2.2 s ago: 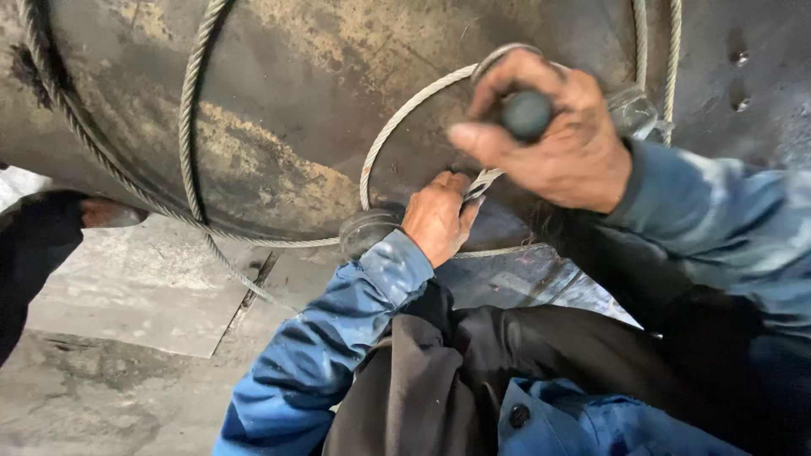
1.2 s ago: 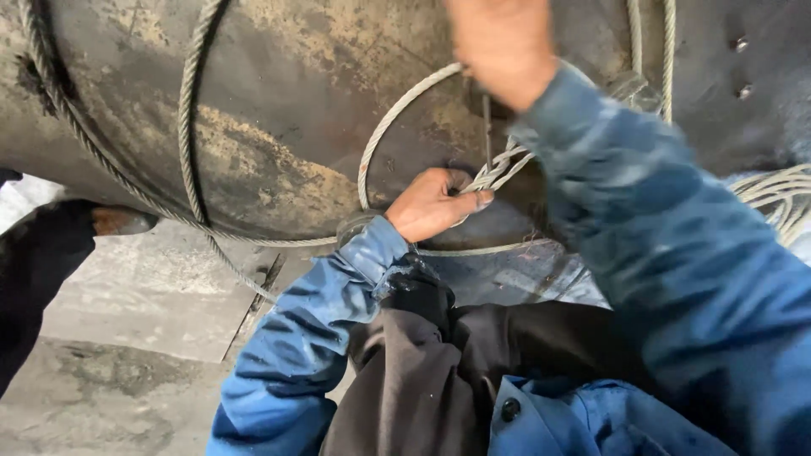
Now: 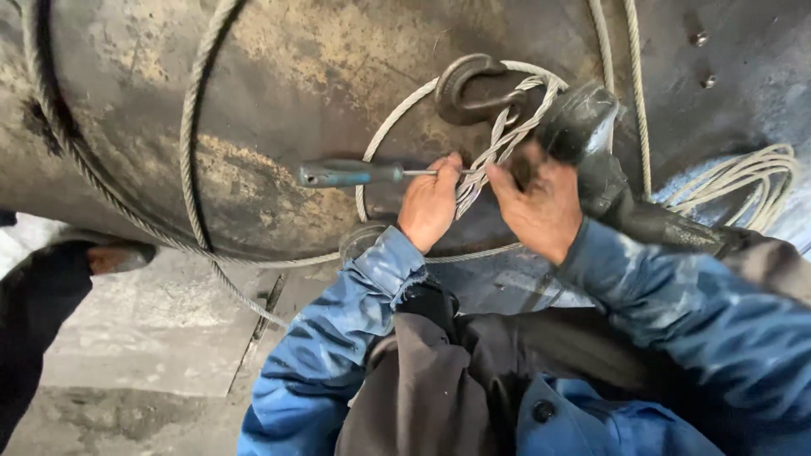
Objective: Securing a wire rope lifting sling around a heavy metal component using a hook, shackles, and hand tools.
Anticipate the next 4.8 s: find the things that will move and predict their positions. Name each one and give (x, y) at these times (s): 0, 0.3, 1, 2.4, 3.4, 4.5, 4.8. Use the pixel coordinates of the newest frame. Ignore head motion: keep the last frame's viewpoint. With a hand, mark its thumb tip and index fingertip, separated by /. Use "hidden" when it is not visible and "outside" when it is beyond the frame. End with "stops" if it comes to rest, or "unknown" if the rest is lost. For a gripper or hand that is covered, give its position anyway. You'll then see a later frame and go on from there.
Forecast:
steel wire rope with spliced eye: (488, 158) (492, 164) (491, 162) (503, 194) (512, 115) (513, 80) (514, 84)
steel lifting hook: (469, 91) (469, 91) (469, 91) (580, 57) (536, 69) (523, 91) (515, 69)
screwdriver with blue-grey handle: (367, 174) (369, 176) (367, 173) (464, 88) hidden hidden hidden
left hand: (449, 161)/(458, 166) (457, 156)/(468, 181) (452, 161)/(462, 191) (472, 220)/(467, 215) (535, 125)/(520, 118) (549, 81)/(533, 98) (545, 77)/(526, 104)
right hand: (484, 174)/(498, 171) (479, 194)/(473, 189) (476, 197)/(482, 193) (458, 143)/(456, 117) (514, 163)/(515, 138) (406, 231)/(392, 254) (354, 256)/(327, 274)

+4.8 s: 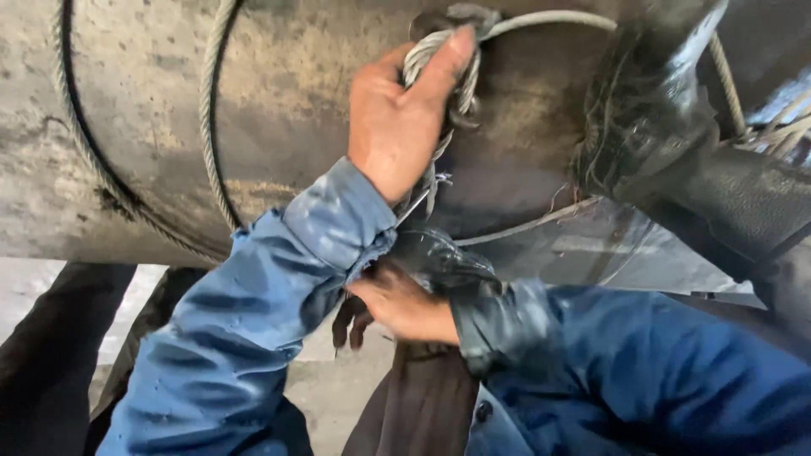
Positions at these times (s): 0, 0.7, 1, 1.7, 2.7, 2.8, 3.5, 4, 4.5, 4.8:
steel wire rope with spliced eye: (437, 63) (439, 64) (432, 53) (457, 42) (457, 145) (461, 159) (463, 166) (468, 145) (447, 184) (442, 184)
steel lifting hook: (450, 32) (477, 36) (470, 24) outside (416, 30) (411, 52) (369, 119) stops
screwdriver with blue-grey handle: hidden hidden hidden (259, 259) (396, 284) (474, 286) (514, 144) (510, 132) (453, 191) (439, 175)
left hand: (467, 45)/(467, 77) (456, 33)/(458, 56) (450, 21)/(452, 46) (483, 18)/(481, 43) (475, 64)/(474, 101) (452, 93)/(458, 107) (449, 204)/(435, 186) (432, 194)/(422, 191) (436, 192)/(430, 190) (439, 197)/(432, 189)
right hand: (348, 276)/(334, 293) (340, 292)/(325, 282) (358, 313)/(340, 291) (348, 316)/(328, 294) (430, 306)/(395, 291) (515, 287)/(459, 261) (505, 179)/(516, 164) (492, 172)/(491, 165) (457, 194)/(454, 176) (451, 185)/(453, 170)

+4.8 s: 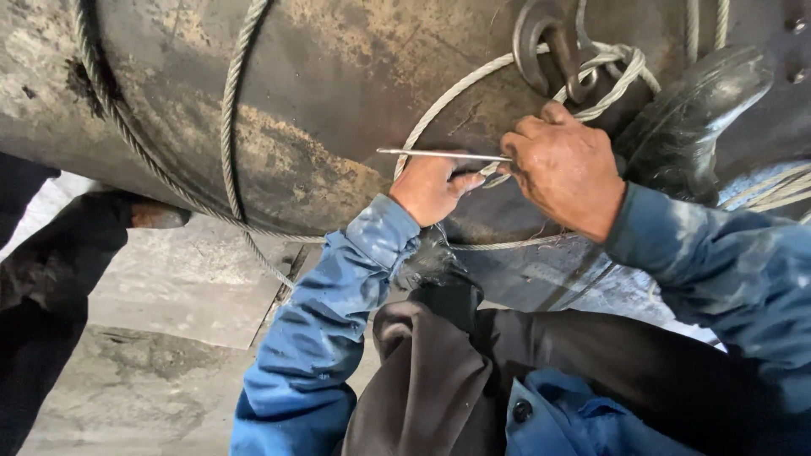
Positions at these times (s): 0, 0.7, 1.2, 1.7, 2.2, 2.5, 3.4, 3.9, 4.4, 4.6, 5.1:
steel wire rope with spliced eye: (494, 171) (491, 188) (516, 188) (514, 184) (523, 170) (529, 166) (529, 161) (530, 174) (523, 193) (524, 194) (530, 175)
screwdriver with blue-grey handle: (501, 160) (498, 172) (518, 197) (520, 194) (626, 214) (564, 198) (569, 209) (697, 237) (564, 215) (554, 217) (595, 220)
left hand: (483, 183)/(474, 174) (476, 189)/(480, 184) (499, 198)/(496, 196) (485, 197)/(488, 195) (489, 191)/(479, 195) (491, 191)/(483, 198) (481, 187)/(475, 180) (470, 177)/(473, 151) (484, 192)/(473, 172) (495, 199)/(492, 176) (499, 179)/(494, 185)
right hand: (508, 173)/(517, 158) (500, 189)/(515, 159) (520, 201)/(540, 188) (525, 199)/(540, 182) (593, 236)/(611, 228) (534, 199)/(536, 189) (553, 196)/(540, 179) (685, 263)/(684, 221) (575, 207)/(570, 182) (572, 223)/(558, 193) (592, 255)/(589, 197)

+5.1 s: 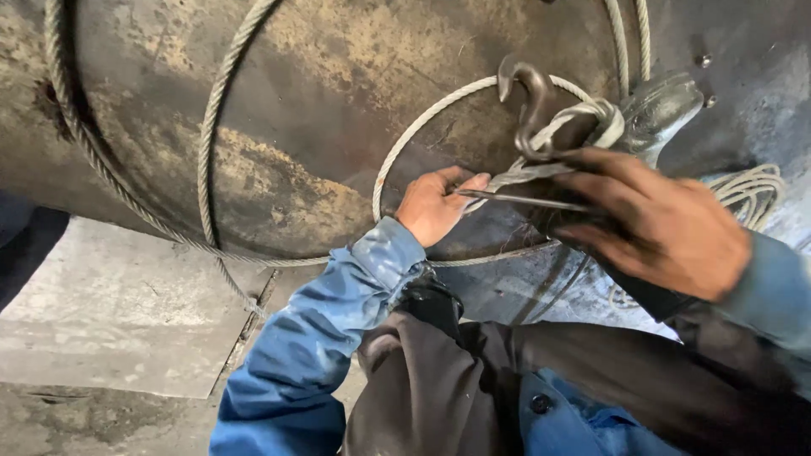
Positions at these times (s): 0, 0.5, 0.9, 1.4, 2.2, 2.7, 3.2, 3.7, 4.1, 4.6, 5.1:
steel wire rope with spliced eye: (509, 177) (511, 176) (509, 174) (511, 194) (514, 187) (520, 185) (519, 187) (519, 189) (514, 188) (513, 214) (510, 208)
steel lifting hook: (530, 101) (530, 101) (530, 101) (530, 101) (541, 112) (546, 116) (531, 118) (541, 114) (562, 115) (586, 180) (586, 180)
screwdriver with blue-grey handle: (577, 208) (703, 169) (653, 149) (716, 130) (553, 80) (749, 3) (547, 76) (546, 76) (567, 69) (690, 173) (671, 100)
left hand: (483, 181)/(475, 189) (484, 178)/(454, 188) (480, 180)/(462, 197) (482, 190)/(465, 200) (482, 187)/(465, 192) (485, 192)/(461, 193) (486, 191)/(465, 191) (487, 191)/(465, 188) (482, 191)/(462, 190) (485, 199)/(465, 200) (481, 196)/(464, 199)
right hand: (576, 240)/(570, 187) (726, 168)/(721, 167) (660, 168)/(665, 148) (731, 100)/(727, 85) (568, 93)/(542, 67) (694, 75)/(699, 55) (530, 116)/(554, 65) (539, 96)/(539, 61) (577, 108)/(573, 72) (663, 161)/(626, 141) (608, 135)/(564, 126)

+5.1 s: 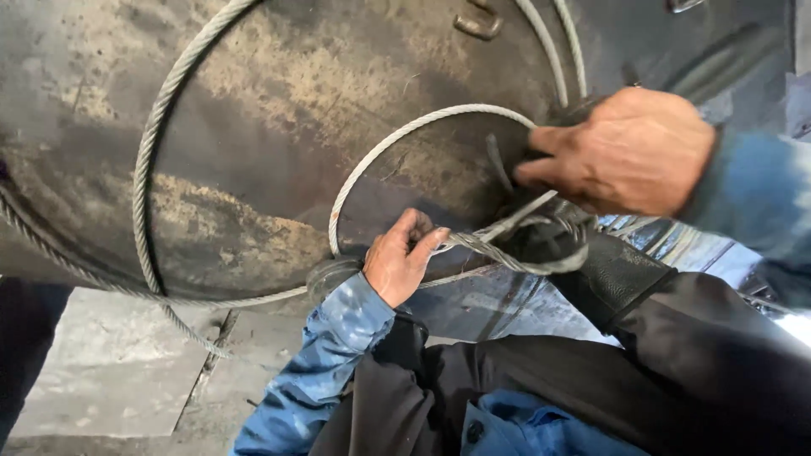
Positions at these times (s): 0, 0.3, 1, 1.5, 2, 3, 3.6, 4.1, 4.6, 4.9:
steel wire rope with spliced eye: (471, 242) (476, 232) (449, 200) (443, 202) (446, 205) (449, 201) (468, 186) (461, 196) (495, 136) (463, 145)
steel lifting hook: (532, 228) (531, 185) (530, 101) (535, 87) (535, 87) (535, 87) (535, 87) (530, 90) (511, 67) (502, 59)
screwdriver with blue-grey handle: (608, 146) (601, 165) (582, 50) (656, 239) (503, 267) (498, 259) (503, 256) (535, 271) (465, 268) (485, 254)
left hand: (442, 233)/(427, 235) (441, 232)/(424, 230) (437, 231)/(418, 217) (441, 233)/(424, 213) (442, 234)/(424, 216) (439, 230)/(420, 220) (470, 176)/(452, 139) (544, 179)/(518, 89) (527, 148)/(523, 67) (500, 144)/(509, 67)
right hand: (555, 178)/(515, 168) (620, 154)/(576, 143) (581, 63)/(582, 33) (611, 251)/(606, 233) (498, 280)/(497, 274) (489, 266)/(486, 253) (493, 251)/(485, 238) (510, 247)/(487, 249) (460, 229)/(429, 238) (476, 213)/(443, 225)

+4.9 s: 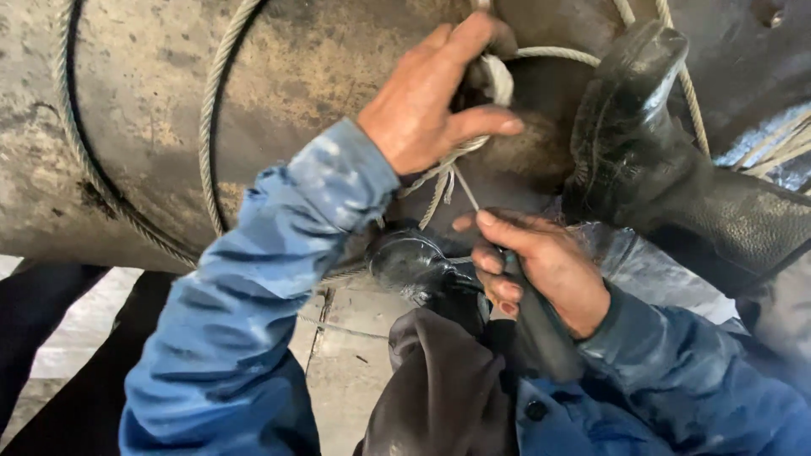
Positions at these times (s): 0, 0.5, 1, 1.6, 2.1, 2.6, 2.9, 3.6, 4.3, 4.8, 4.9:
steel wire rope with spliced eye: (463, 146) (467, 142) (474, 138) (452, 163) (421, 174) (424, 242) (490, 335) (445, 326) (452, 359) (420, 273) (420, 251)
steel lifting hook: (488, 38) (459, 64) (466, 58) (426, 88) (371, 117) (384, 172) (475, 244) (493, 335) (444, 274) (405, 193) (398, 157)
screwdriver with blue-grey handle: (507, 260) (480, 275) (438, 256) (397, 209) (395, 241) (414, 267) (424, 282) (448, 315) (392, 140) (520, 120) (536, 125)
left hand: (510, 135)/(501, 44) (458, 176)/(477, 81) (481, 157)/(452, 89) (469, 160)/(407, 116) (441, 175)/(362, 152) (454, 244)/(387, 244) (485, 343)/(465, 327) (500, 397)/(516, 430) (447, 355)/(425, 356) (426, 300)/(349, 257) (420, 283)/(348, 223)
right hand: (490, 217)/(460, 230) (466, 222)/(445, 236) (433, 228)/(425, 233) (380, 220)/(369, 212) (398, 262)/(406, 244) (462, 181)/(443, 174) (424, 212)/(399, 206) (414, 361)/(408, 356) (367, 148)/(385, 133) (506, 107)/(508, 108) (529, 109)/(531, 111)

